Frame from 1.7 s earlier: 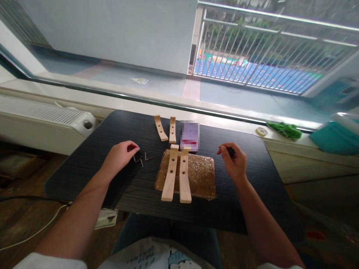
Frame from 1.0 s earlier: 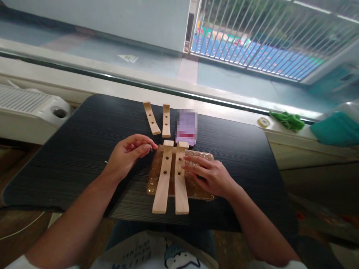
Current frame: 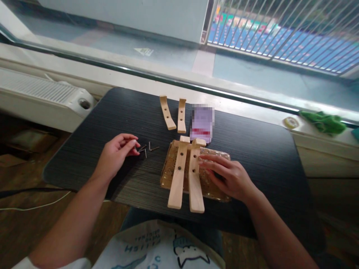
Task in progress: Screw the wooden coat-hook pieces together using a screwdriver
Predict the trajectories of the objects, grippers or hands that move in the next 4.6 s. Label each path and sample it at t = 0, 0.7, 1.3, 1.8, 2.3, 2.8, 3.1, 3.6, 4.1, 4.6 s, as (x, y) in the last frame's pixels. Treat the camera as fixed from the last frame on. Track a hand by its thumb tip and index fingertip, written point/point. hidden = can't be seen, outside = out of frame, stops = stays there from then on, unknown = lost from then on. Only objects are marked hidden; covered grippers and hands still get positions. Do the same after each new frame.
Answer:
left hand: (137, 142)/(136, 140) (140, 142)/(139, 140) (178, 153)/(174, 150) (175, 149)/(175, 147) (173, 150)/(175, 147) (172, 150)/(175, 143) (172, 151)/(175, 146) (172, 152)/(176, 149) (176, 152)/(176, 147) (175, 153)/(177, 152)
right hand: (208, 170)/(199, 165) (208, 170)/(199, 166) (207, 172)/(194, 168) (206, 172)/(193, 167) (205, 172)/(193, 169) stops

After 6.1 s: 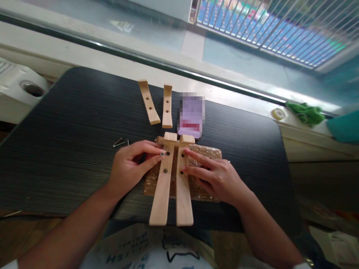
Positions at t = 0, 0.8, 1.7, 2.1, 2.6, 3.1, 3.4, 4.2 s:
small metal screw: (163, 155) (179, 154) (184, 153) stops
left hand: (162, 155)/(163, 154) (178, 154)/(179, 152) (183, 154)/(183, 150) stops
right hand: (196, 172)/(182, 170) (196, 171)/(181, 169) (196, 172)/(182, 170) (196, 171)/(181, 169) (196, 171)/(180, 168) (196, 171)/(180, 168) (200, 171)/(185, 168) (227, 134)/(216, 144)

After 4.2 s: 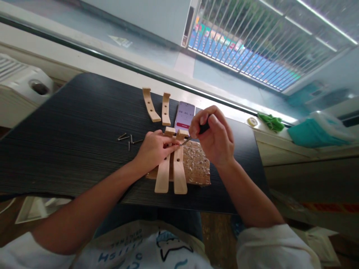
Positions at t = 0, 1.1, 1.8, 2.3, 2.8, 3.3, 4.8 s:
black-handled screwdriver: (199, 132) (192, 132) (190, 131) (191, 132) (191, 133) (191, 132) (187, 130)
right hand: (209, 114)/(204, 125) (200, 115)/(196, 124) (196, 126)/(190, 120) (204, 127)/(189, 122) (204, 126)/(187, 122) (201, 128)/(188, 123) (195, 128)/(192, 113)

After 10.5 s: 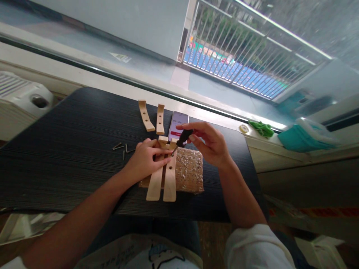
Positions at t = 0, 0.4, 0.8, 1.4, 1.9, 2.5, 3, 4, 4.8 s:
right hand: (189, 137)/(182, 129) (188, 138)/(182, 126) (187, 138)/(183, 125) (184, 139)/(184, 126) (182, 139)/(184, 130) (190, 139)/(185, 129) (187, 138)/(181, 129) (181, 139)/(186, 127) (188, 138)/(184, 129)

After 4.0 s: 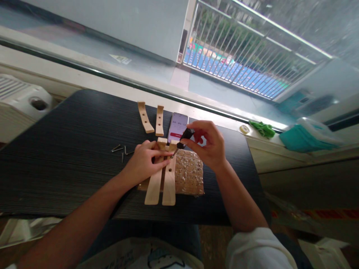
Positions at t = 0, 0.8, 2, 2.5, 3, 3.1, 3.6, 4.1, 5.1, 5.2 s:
right hand: (180, 141)/(184, 129) (187, 140)/(182, 131) (181, 145)/(186, 132) (180, 145)/(187, 134) (186, 143)/(187, 133) (186, 142)/(184, 132) (187, 144)/(179, 135) (184, 144)/(179, 133) (179, 144)/(182, 131) (179, 144)/(182, 134)

